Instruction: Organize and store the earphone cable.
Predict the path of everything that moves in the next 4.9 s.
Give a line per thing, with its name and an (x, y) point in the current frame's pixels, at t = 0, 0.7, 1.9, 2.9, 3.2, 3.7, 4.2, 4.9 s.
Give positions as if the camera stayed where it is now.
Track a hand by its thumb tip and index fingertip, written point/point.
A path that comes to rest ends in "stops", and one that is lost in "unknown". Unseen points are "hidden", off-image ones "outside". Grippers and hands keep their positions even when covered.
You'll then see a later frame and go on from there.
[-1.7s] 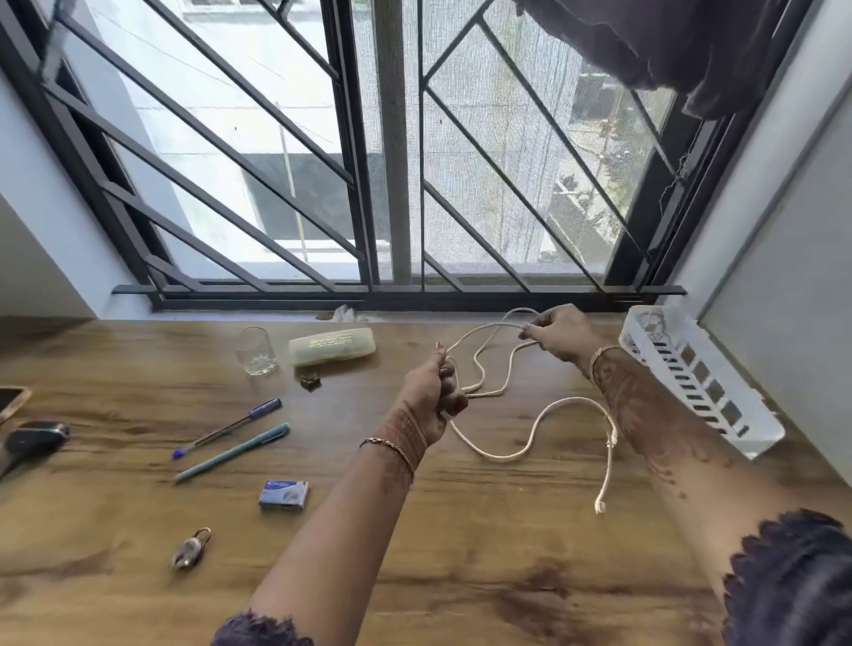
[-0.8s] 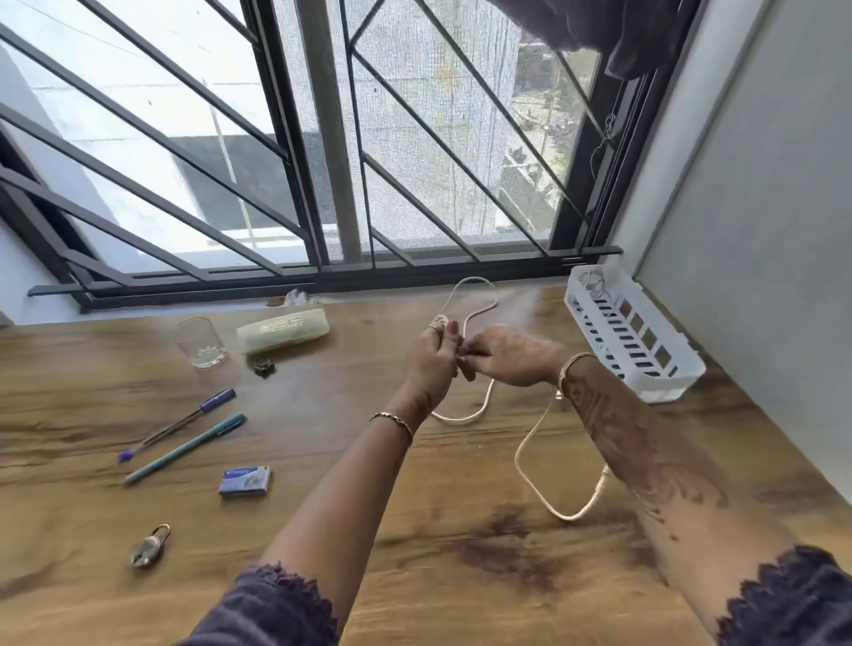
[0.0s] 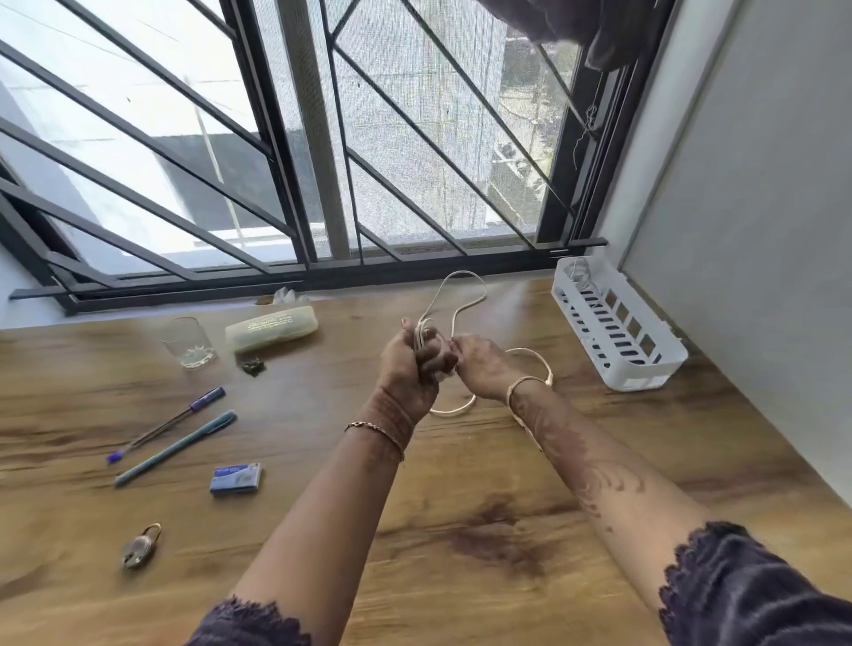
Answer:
white cable: (423, 338) (433, 351) (413, 359) (440, 379) (438, 386) (446, 374) (443, 379) (430, 380)
left hand: (408, 318)/(432, 335) (430, 334)/(442, 357) (403, 319)/(419, 339) (435, 320)/(459, 378) (429, 322)/(438, 359) (428, 348)/(427, 346) (431, 347)/(441, 337) (415, 352)/(422, 348)
right hand: (448, 346)/(447, 364) (437, 374)/(450, 395) (436, 387)/(431, 389) (433, 347)/(433, 351) (430, 344)/(435, 346) (442, 331)/(448, 334) (440, 356)/(451, 344) (426, 363)/(426, 353)

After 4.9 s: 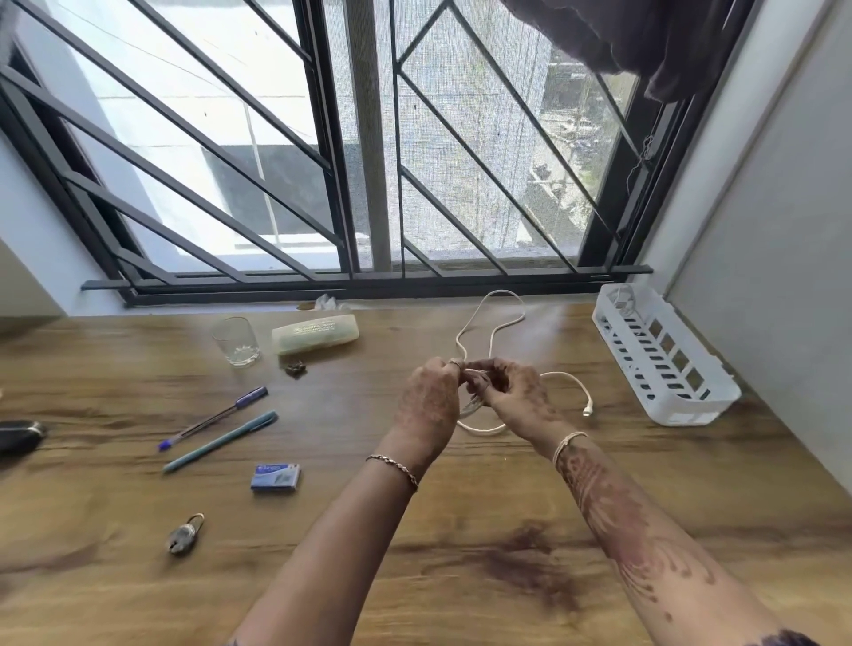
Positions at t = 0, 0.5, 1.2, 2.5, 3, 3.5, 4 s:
right hand: (468, 380)/(467, 370) (472, 398)/(471, 403) (467, 400)/(478, 376) (479, 377)/(492, 366) (495, 370)/(502, 364) (472, 384)/(468, 387) (463, 396)/(470, 400)

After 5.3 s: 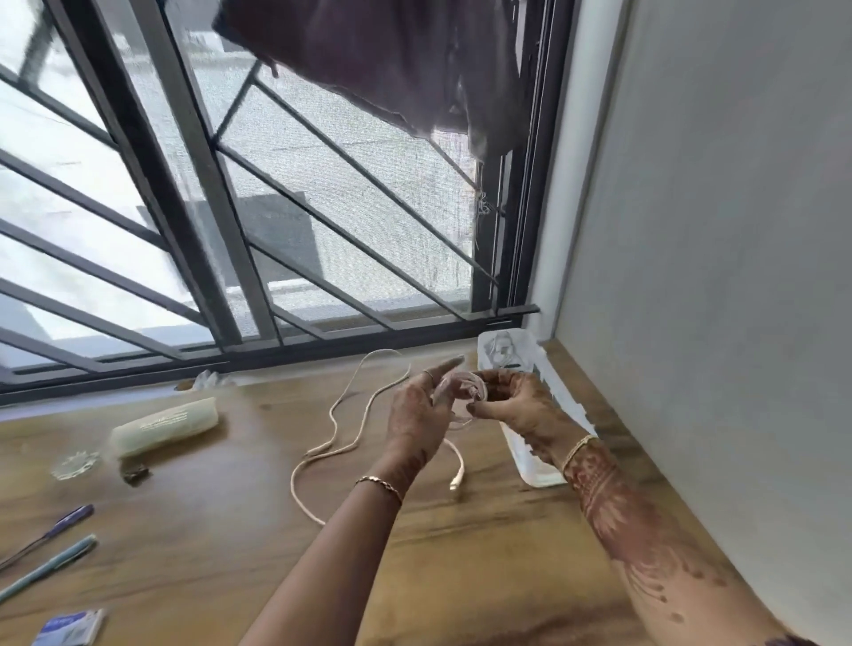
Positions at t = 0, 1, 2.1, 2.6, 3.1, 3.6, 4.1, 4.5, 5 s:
white cable: (462, 397) (532, 372) (526, 400) stops
white cable: (349, 442) (349, 442) (349, 442) (349, 442) (349, 442) (319, 450) (287, 456) (287, 461) (339, 450)
left hand: (458, 380)/(463, 364) (521, 352)/(511, 359) (507, 376)/(506, 370) (451, 389)/(454, 377) (368, 490)/(367, 484) (362, 523)/(368, 508) (356, 557)/(351, 538) (321, 525)/(329, 527) (256, 385)/(267, 395)
right hand: (469, 413)/(465, 384) (529, 350)/(527, 352) unknown

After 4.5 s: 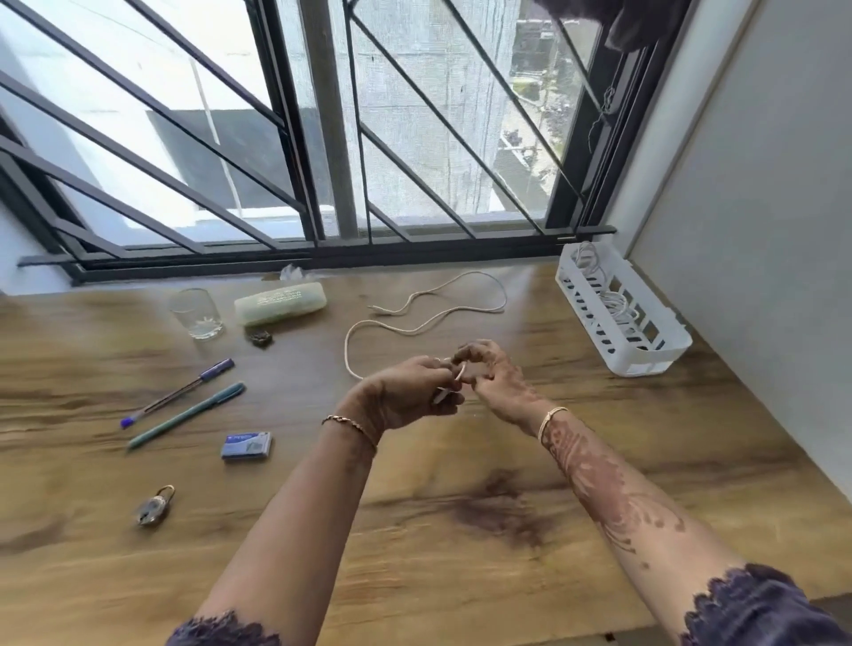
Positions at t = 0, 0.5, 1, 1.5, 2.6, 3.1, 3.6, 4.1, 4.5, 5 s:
white cable: (413, 330) (458, 326) (446, 318) (427, 298) (432, 316) (428, 302) (409, 298) (434, 290) (440, 308) (410, 304)
left hand: (454, 379)/(467, 378) (410, 251)/(425, 258) (432, 288)/(445, 299) (412, 263)/(444, 276) (421, 282)/(447, 301) (411, 260)/(428, 261) (386, 241)/(418, 244) (430, 265)/(448, 291) (419, 258)/(449, 287) (398, 255)/(420, 262)
right hand: (468, 374)/(448, 361) (419, 330)/(414, 338) (438, 314)/(449, 332) (435, 273)/(442, 296) (421, 280)/(444, 285) (434, 269)/(424, 284) (422, 301)/(416, 317) (435, 266)/(450, 285) (433, 263)/(440, 278) (427, 317)/(420, 334)

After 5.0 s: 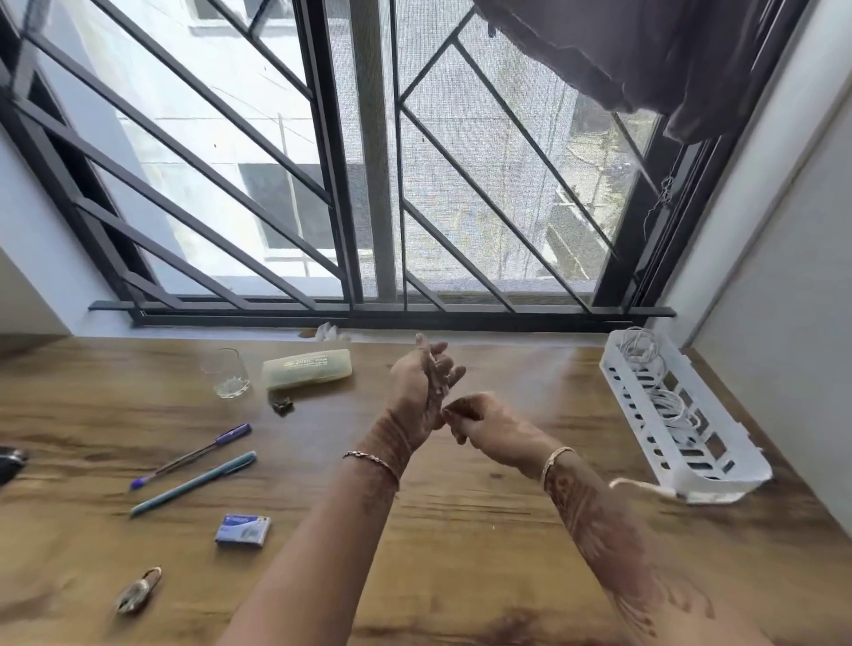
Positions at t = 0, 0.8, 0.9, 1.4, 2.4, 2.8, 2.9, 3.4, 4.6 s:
white cable: (437, 386) (459, 416) (457, 416) (431, 389) (460, 415) (457, 413) (458, 406) (453, 412) (462, 417)
left hand: (425, 340)/(448, 350) (436, 360)/(464, 416) (437, 362)/(459, 403) (407, 348)/(425, 359) (445, 357)/(479, 418) (460, 360)/(475, 403) (462, 357)/(471, 409) (442, 358)/(440, 372) (453, 387)/(465, 371)
right hand: (449, 411)/(440, 430) (444, 382)/(462, 390) (446, 372)/(460, 387) (447, 411)/(436, 417) (454, 397)/(451, 395) (456, 382)/(453, 381) (457, 376)/(455, 375) (459, 377)/(458, 374) (467, 409)/(457, 360)

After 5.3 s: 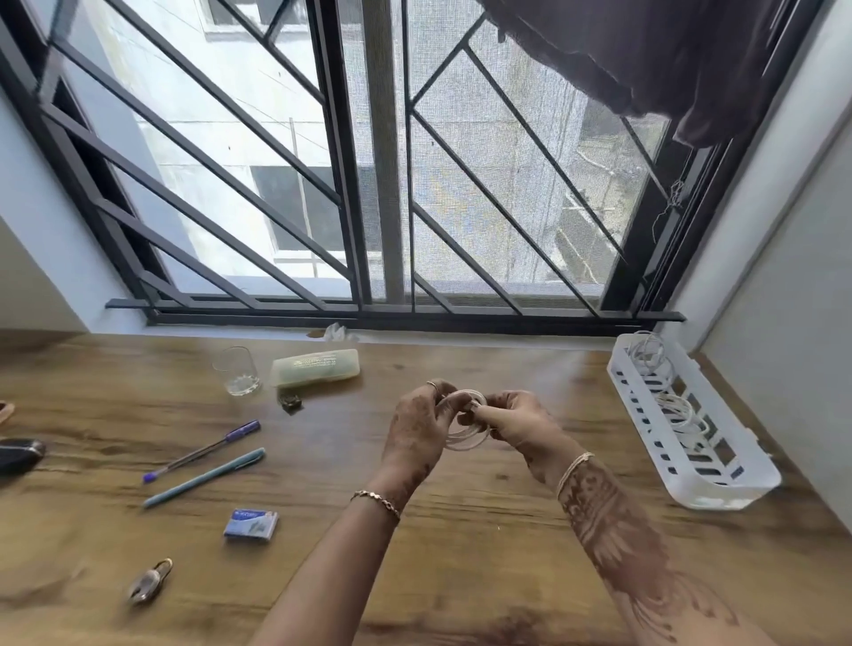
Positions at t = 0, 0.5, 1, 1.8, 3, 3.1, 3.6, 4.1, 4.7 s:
white cable: (463, 420) (459, 413) (453, 412) (454, 407) (487, 417) (493, 418) (550, 450) (668, 449) (715, 437)
left hand: (463, 391)/(459, 393) (454, 382)/(452, 399) (447, 379)/(447, 399) (445, 371)/(462, 387) (457, 410)/(468, 433) (468, 410)/(475, 438) (555, 447)/(551, 450) (667, 438)/(653, 435) (706, 419)/(692, 423)
right hand: (469, 413)/(462, 413) (462, 413)/(465, 402) (457, 401)/(460, 382) (469, 394)/(459, 389) (501, 398)/(502, 394) (507, 398)/(508, 396) (580, 421)/(581, 420) (707, 417)/(707, 417) (720, 405)/(724, 402)

